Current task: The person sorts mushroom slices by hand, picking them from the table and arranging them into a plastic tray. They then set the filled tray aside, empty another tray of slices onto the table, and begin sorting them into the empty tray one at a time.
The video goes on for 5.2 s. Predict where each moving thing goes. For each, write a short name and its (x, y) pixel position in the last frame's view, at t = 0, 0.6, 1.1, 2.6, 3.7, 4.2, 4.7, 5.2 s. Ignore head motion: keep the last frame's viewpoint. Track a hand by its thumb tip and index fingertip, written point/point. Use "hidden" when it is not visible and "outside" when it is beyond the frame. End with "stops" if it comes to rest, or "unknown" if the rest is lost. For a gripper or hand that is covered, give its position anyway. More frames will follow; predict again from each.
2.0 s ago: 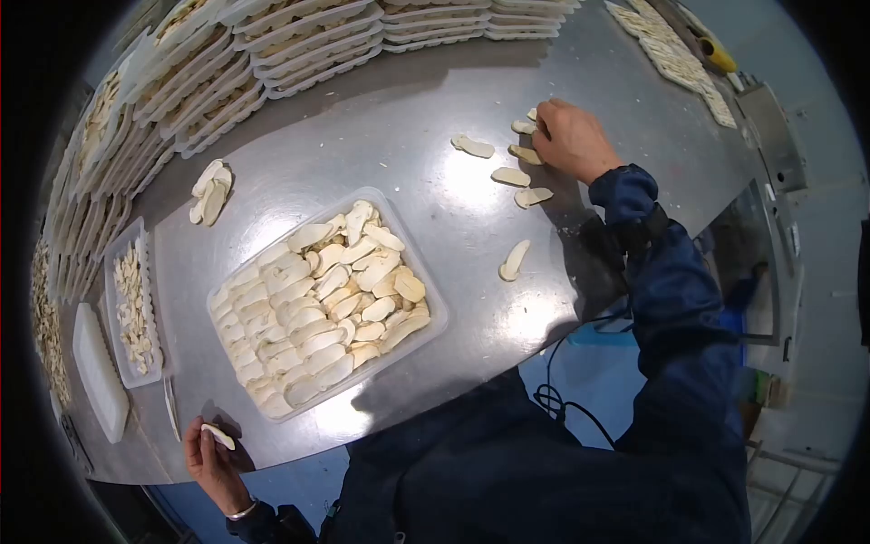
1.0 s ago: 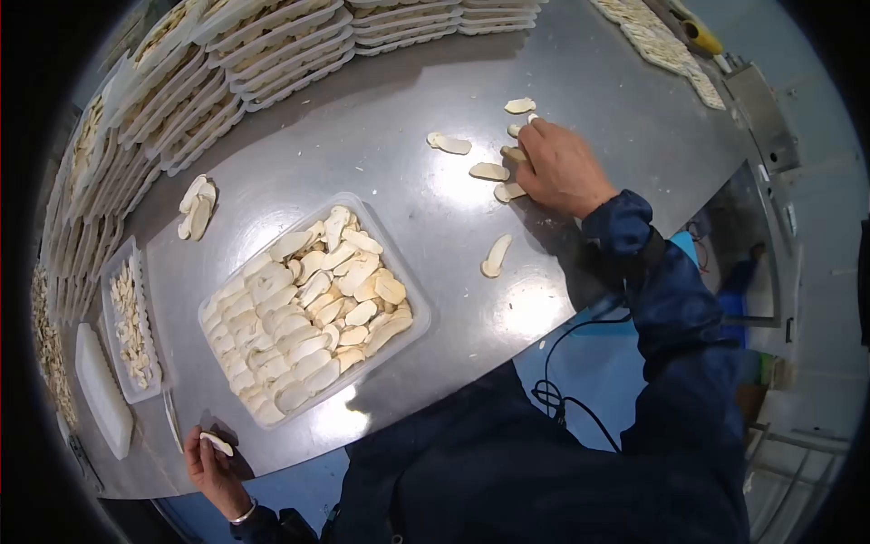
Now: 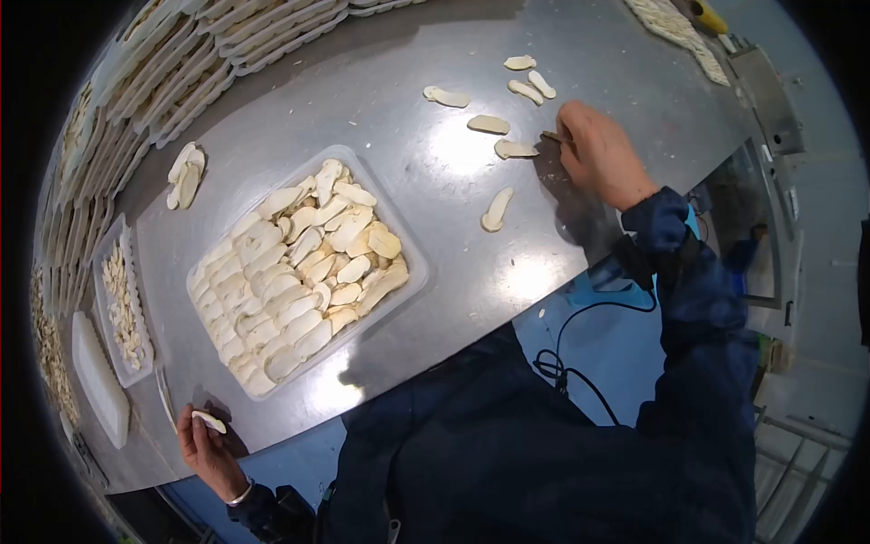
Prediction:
broad white mushroom slice: (209, 422) (209, 420) (211, 421) (212, 419) (212, 422) (216, 447) (243, 392) (252, 399)
short white mushroom slice: (541, 84) (541, 84) (542, 83) hidden (511, 107) stops
slender mushroom slice: (525, 91) (525, 91) (525, 91) hidden (282, 234) (270, 252) stops
left hand: (194, 419)/(189, 403) (193, 417)/(187, 402) (194, 418)/(189, 405) (196, 419)/(190, 406) (198, 422)/(190, 407) (197, 449)/(190, 435) (218, 393)/(216, 384) (223, 384)/(221, 372)
right hand: (570, 147)/(571, 131) (576, 159)/(581, 146) (567, 92)/(562, 83) (504, 91)/(506, 79) (307, 234)/(319, 217) (299, 278)/(283, 271) (284, 389)/(235, 384) (276, 397)/(244, 398)

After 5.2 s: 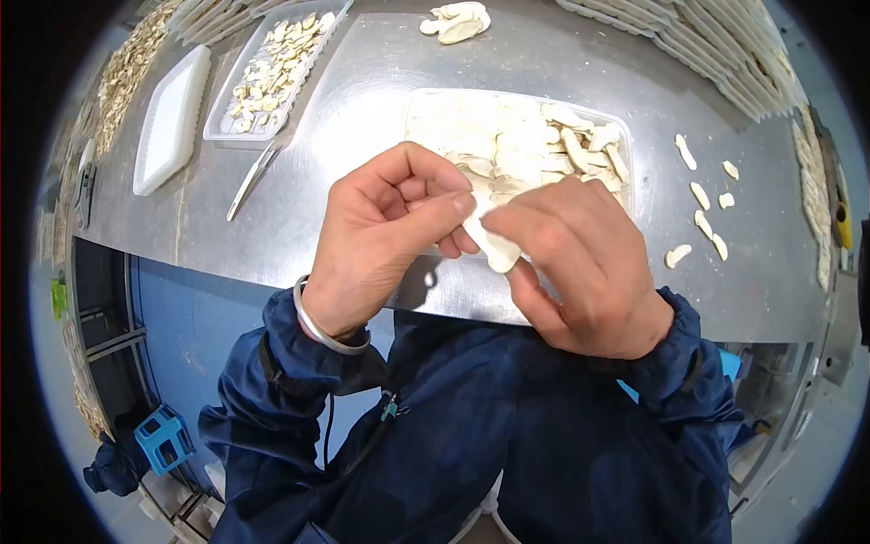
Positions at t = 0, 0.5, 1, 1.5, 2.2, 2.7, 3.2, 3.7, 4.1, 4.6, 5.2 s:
broad white mushroom slice: (492, 238) (521, 218) (498, 195) (505, 188) (512, 213) (512, 206) (575, 133) (562, 125) stops
left hand: (463, 200)/(463, 188) (499, 250)/(501, 211) (463, 187)/(469, 193) (477, 197)/(479, 200) (476, 211)/(489, 185) (470, 211)/(472, 173) (313, 233)/(308, 212) (320, 232)/(316, 210) stops
right hand: (516, 257)/(512, 231) (546, 238)/(540, 212) (537, 238)/(547, 186) (546, 221)/(559, 178) (555, 224)/(551, 198) (558, 236)/(559, 192) (602, 151)/(606, 127) (587, 142)/(595, 126) (652, 126)/(658, 108) (695, 162)/(701, 157) (689, 156)/(698, 155)

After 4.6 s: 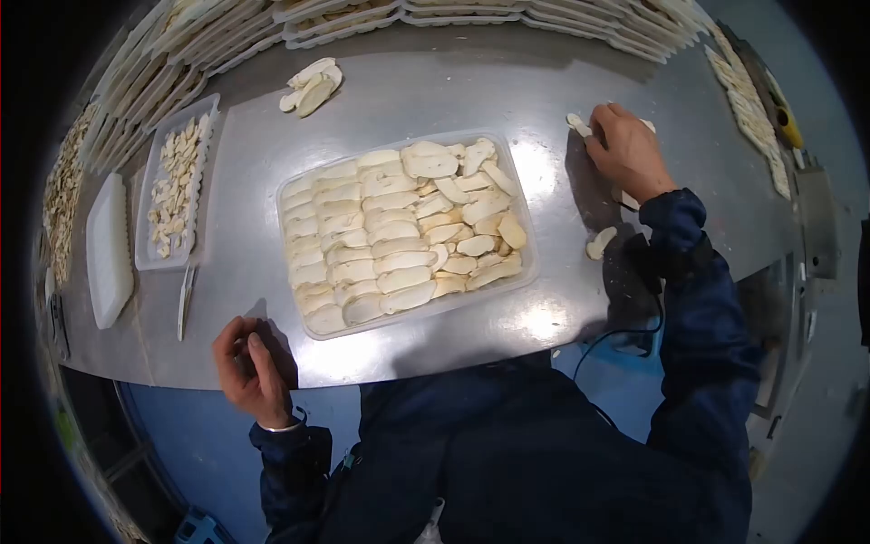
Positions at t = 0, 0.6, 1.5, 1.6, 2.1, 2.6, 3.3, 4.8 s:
long mushroom slice with a knobbed cap: (579, 125) (576, 123) (503, 149) (493, 153) (437, 177) (437, 177) (437, 177) hidden
small white mushroom slice: (640, 126) (640, 126) (640, 126) (640, 126) (640, 126) (642, 124) (616, 122) (432, 191)
right hand: (595, 136)/(601, 127) (586, 133)/(597, 127) (445, 189)/(438, 174) (446, 189)/(439, 171) (654, 98)/(653, 79) (649, 133)/(641, 117) (626, 135)/(635, 128) (456, 203)/(460, 180)

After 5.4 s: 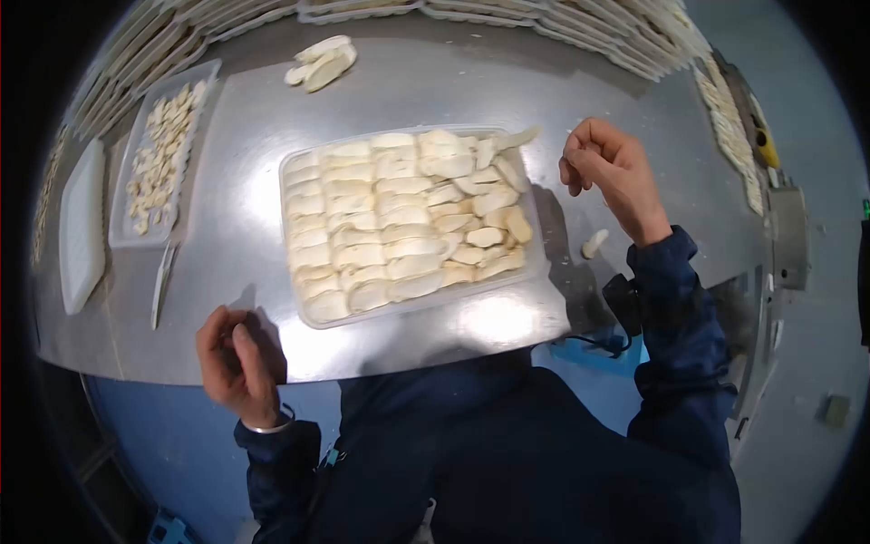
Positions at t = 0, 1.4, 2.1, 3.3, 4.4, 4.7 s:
clear plastic tray of mushroom slices: (408, 224) (408, 224) (408, 224) (408, 224) (413, 213) (420, 211)
pale mushroom slice with a small cap: (616, 202) (616, 202) (616, 202) (614, 212) (591, 247) (582, 261)
slender mushroom slice: hidden (542, 153) (436, 181) (464, 183) stops
left hand: (236, 330)/(221, 307) (234, 328)/(222, 307) (236, 327)/(223, 306) (233, 323)/(219, 303) (303, 294)/(294, 259) (310, 291)/(300, 252)
right hand: (573, 154)/(571, 160) (558, 165)/(563, 152) (465, 189)/(467, 166) (629, 227)/(632, 208) (601, 263)/(611, 248) (596, 280)/(605, 264)

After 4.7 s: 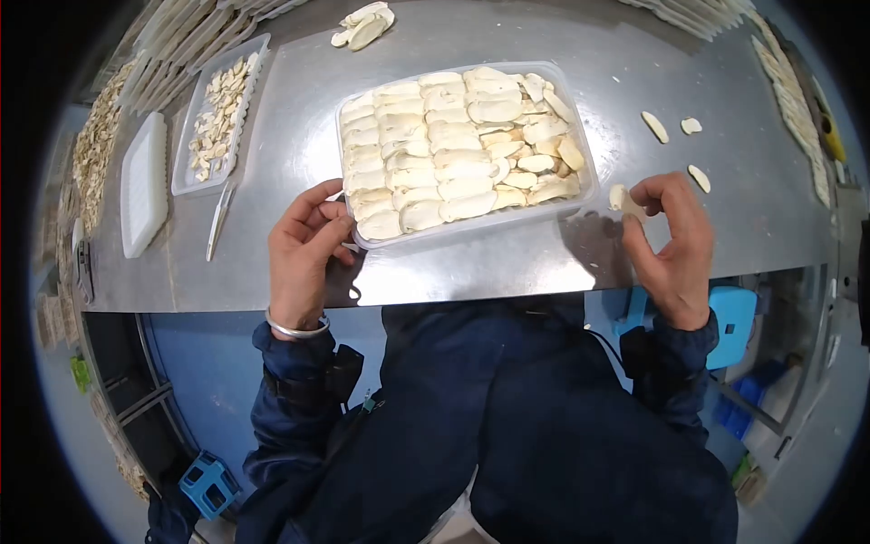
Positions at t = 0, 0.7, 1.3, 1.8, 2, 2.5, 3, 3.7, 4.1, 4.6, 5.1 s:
clear plastic tray of mushroom slices: (465, 152) (479, 216) (478, 214) (473, 211) (470, 206) stops
oblong beige mushroom slice: (655, 126) (655, 126) (655, 126) (655, 126) (655, 126) (655, 126) (655, 126) (655, 126) (655, 126) (647, 134) (644, 147)
pale mushroom slice with a small cap: (623, 200) (522, 208) (515, 193) (511, 182) (511, 182) (511, 182) (511, 182) hidden hidden hidden hidden
curved mushroom slice: (643, 192) (643, 192) (643, 192) (643, 192) (641, 194) (632, 195) (630, 189) (505, 194) stops
left hand: (348, 217)/(343, 184) (357, 266)/(356, 228) (360, 268)/(356, 225) (355, 261)/(349, 222) (351, 260)/(346, 221) stops
right hand: (637, 220)/(645, 202) (540, 223)/(542, 207) (535, 207)/(534, 190) (684, 204)/(674, 173) (662, 197)/(658, 179) (645, 213)/(657, 202) (639, 205)/(648, 193) (538, 206)/(536, 186) (587, 179)/(587, 151) (655, 150)/(664, 148) (657, 150)/(654, 138)

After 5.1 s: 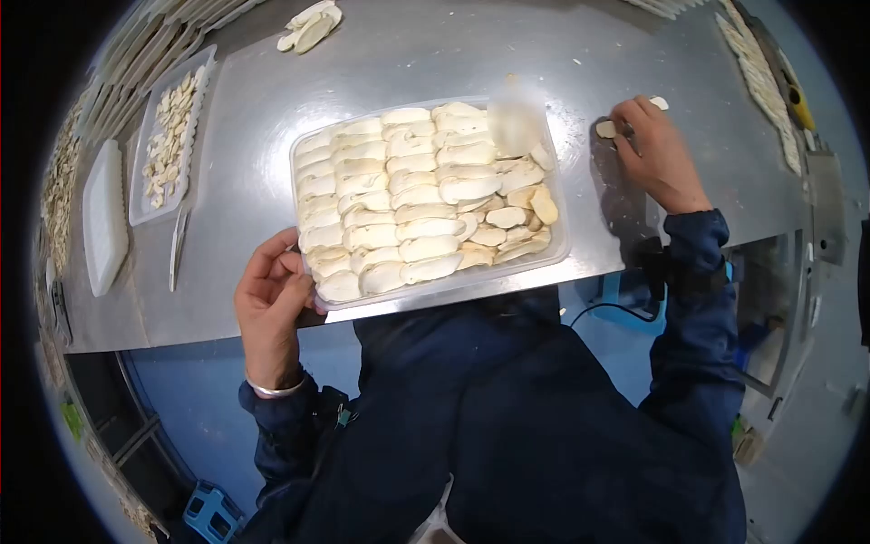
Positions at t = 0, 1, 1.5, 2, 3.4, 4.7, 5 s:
clear plastic tray of mushroom slices: (430, 203) (424, 203) (429, 202) (431, 203) (430, 201) (421, 198) (404, 186)
oblong beige mushroom slice: (610, 129) (468, 206) (469, 205) (469, 205) (469, 205) (469, 205) hidden
tan-edged mushroom slice: (668, 157) (668, 157) (666, 157) (664, 156) (469, 221) (469, 221) hidden
short white mushroom slice: (659, 103) (659, 103) (659, 103) (659, 103) (656, 103) (469, 233) (480, 223)
right hand: (624, 132)/(620, 119) (495, 221)/(494, 204) (619, 161)/(621, 130) (672, 167)/(679, 162) (676, 113)/(669, 95) (496, 243)/(495, 225) (617, 162)/(608, 125)

